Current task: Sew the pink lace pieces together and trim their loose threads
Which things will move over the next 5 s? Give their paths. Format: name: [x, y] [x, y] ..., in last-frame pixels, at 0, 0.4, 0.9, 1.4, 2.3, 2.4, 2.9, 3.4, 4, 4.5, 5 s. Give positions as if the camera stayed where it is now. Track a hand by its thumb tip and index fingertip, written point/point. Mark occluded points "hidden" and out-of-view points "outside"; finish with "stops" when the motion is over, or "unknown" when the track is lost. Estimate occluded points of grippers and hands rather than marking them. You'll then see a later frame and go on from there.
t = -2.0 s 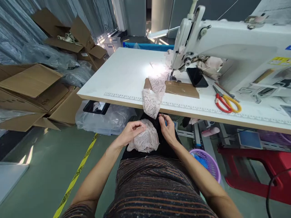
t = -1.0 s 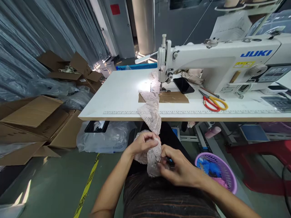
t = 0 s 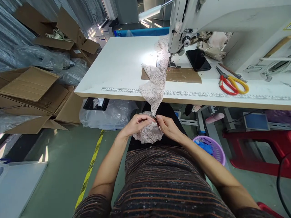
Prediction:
blue-handled thread snips: [155, 119] [156, 120] [160, 124] [177, 108] [159, 126] [159, 126] [157, 121] [157, 119] [163, 121] [172, 106] [161, 142]
chain of pink lace pieces: [156, 82] [156, 83] [156, 79] [156, 79] [156, 79] [156, 79] [156, 79] [156, 79] [156, 79] [157, 79] [154, 88]
left hand: [153, 122]/[155, 124] [153, 121]/[153, 124] [151, 118]/[153, 121] [150, 128]/[150, 127] [147, 128]/[145, 129] [147, 129]/[145, 130] [145, 123]/[142, 122] [143, 120]/[134, 116] [145, 122]/[143, 112] [149, 125]/[149, 115] [144, 118]/[152, 116]
right hand: [156, 116]/[158, 127] [155, 118]/[156, 127] [152, 126]/[156, 128] [166, 107]/[167, 110] [152, 131]/[151, 133] [153, 131]/[148, 132] [156, 126]/[147, 124] [153, 122]/[147, 122] [157, 122]/[158, 123] [161, 105]/[163, 108] [149, 145]/[153, 150]

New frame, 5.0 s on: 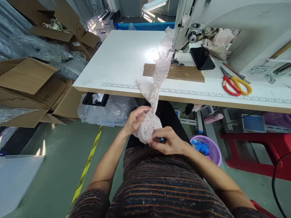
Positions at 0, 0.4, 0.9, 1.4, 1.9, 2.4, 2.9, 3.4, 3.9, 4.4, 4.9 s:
blue-handled thread snips: [161, 140] [164, 144] [151, 121] [150, 119] [159, 111] [166, 104] [167, 131] [153, 115] [151, 115] [169, 114] [188, 98]
chain of pink lace pieces: [157, 85] [157, 90] [158, 88] [158, 87] [161, 76] [161, 75] [158, 79] [159, 77] [159, 72] stops
left hand: [145, 115]/[153, 113] [153, 130]/[155, 129] [148, 124]/[148, 124] [147, 122]/[147, 124] [149, 112]/[147, 108] [157, 120]/[156, 120] [156, 120]/[155, 125] [151, 120]/[152, 121] [150, 118]/[149, 123] [140, 115]/[144, 114] [144, 127]/[142, 129]
right hand: [149, 143]/[153, 148] [152, 151]/[154, 154] [152, 119]/[153, 130] [149, 118]/[150, 126] [159, 114]/[157, 119] [157, 105]/[159, 106] [156, 132]/[156, 135] [153, 114]/[155, 126] [152, 114]/[153, 123] [161, 117]/[160, 119] [177, 100]/[176, 99]

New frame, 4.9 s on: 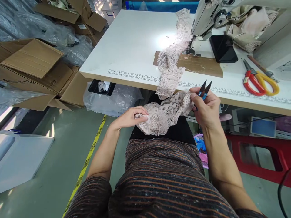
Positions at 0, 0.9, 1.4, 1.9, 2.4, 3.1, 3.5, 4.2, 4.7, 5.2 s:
blue-handled thread snips: [203, 93] [168, 117] [174, 109] [169, 111] [171, 111] [176, 97] [178, 97] [177, 129] [163, 111] [159, 109]
chain of pink lace pieces: [172, 62] [172, 62] [172, 62] [172, 62] [172, 62] [168, 68] [166, 65] [167, 76] [168, 69] [168, 66]
left hand: [149, 120]/[148, 122] [158, 116]/[151, 110] [166, 98]/[161, 101] [157, 101]/[154, 98] [150, 99]/[148, 98] [146, 87]/[149, 90] [152, 94]/[145, 92] [164, 117]/[162, 114] [159, 113]/[158, 113] [158, 111]/[156, 114]
right hand: [190, 94]/[188, 94] [156, 121]/[155, 118] [169, 107]/[165, 107] [162, 110]/[160, 109] [165, 110]/[165, 110] [172, 92]/[168, 105] [168, 92]/[166, 99] [166, 129]/[170, 135] [165, 109]/[160, 120] [160, 108]/[162, 119]

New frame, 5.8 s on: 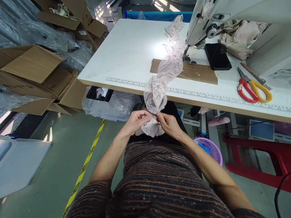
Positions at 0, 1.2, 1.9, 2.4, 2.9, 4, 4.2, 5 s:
blue-handled thread snips: [156, 115] [171, 108] [170, 145] [157, 111] [155, 110] [162, 115] [164, 118] [164, 118]
chain of pink lace pieces: [165, 74] [166, 71] [172, 70] [171, 70] [172, 67] stops
left hand: [154, 118]/[152, 121] [143, 98]/[140, 102] [162, 119]/[160, 121] [155, 115]/[157, 116] [155, 114]/[154, 117] [154, 117]/[152, 117] stops
right hand: [157, 114]/[158, 125] [160, 107]/[159, 110] [158, 139]/[155, 137] [158, 110]/[157, 120] [156, 111]/[156, 119] [154, 118]/[152, 120] [154, 119]/[153, 120] [154, 121]/[155, 117]

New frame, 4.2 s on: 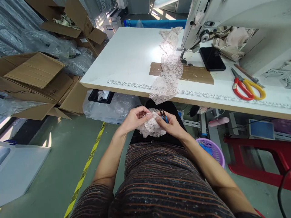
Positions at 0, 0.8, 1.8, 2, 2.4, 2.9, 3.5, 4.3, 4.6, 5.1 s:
blue-handled thread snips: [164, 117] [164, 117] [164, 115] [165, 115] [171, 115] [169, 114] [166, 114] [168, 119] [168, 116] [167, 117]
left hand: [154, 118]/[150, 117] [154, 117]/[151, 117] [152, 117]/[149, 109] [150, 116]/[150, 112] [149, 105]/[149, 104] [155, 117]/[156, 114] [154, 118]/[153, 115] [159, 117]/[157, 117] [159, 120]/[159, 116] [158, 116]/[156, 117]
right hand: [154, 119]/[154, 120] [154, 120]/[155, 117] [156, 117]/[154, 114] [157, 118]/[156, 117] [165, 114]/[165, 115] [164, 112]/[163, 119] [158, 115]/[157, 117] stops

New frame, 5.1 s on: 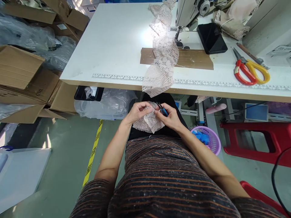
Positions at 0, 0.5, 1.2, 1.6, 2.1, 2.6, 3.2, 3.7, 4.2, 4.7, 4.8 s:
blue-handled thread snips: [163, 110] [160, 107] [155, 106] [170, 109] [192, 100] [156, 120] [161, 118] [149, 113] [149, 110] [161, 109] [164, 108]
chain of pink lace pieces: [164, 53] [164, 53] [164, 53] [164, 53] [159, 75] [158, 77] [159, 80] [157, 77] [156, 65] [156, 69] [154, 76]
stack of pink lace pieces: [149, 120] [148, 121] [147, 121] [147, 121] [138, 119] [138, 119] [138, 119] [138, 119] [142, 128] [145, 125] [145, 125]
left hand: [154, 111]/[151, 112] [153, 109]/[149, 112] [152, 108]/[150, 110] [152, 103]/[149, 100] [144, 125]/[140, 129] [152, 142]/[148, 144] [153, 119]/[149, 117] [148, 117]/[148, 118] [148, 114]/[146, 117] [153, 101]/[152, 105] [155, 116]/[147, 118]
right hand: [154, 112]/[154, 112] [153, 110]/[152, 110] [156, 107]/[158, 116] [160, 109]/[165, 111] [179, 99]/[182, 106] [147, 124]/[153, 130] [154, 121]/[153, 124] [149, 112]/[154, 122] [149, 111]/[154, 120] [164, 108]/[157, 118] [169, 108]/[159, 117]

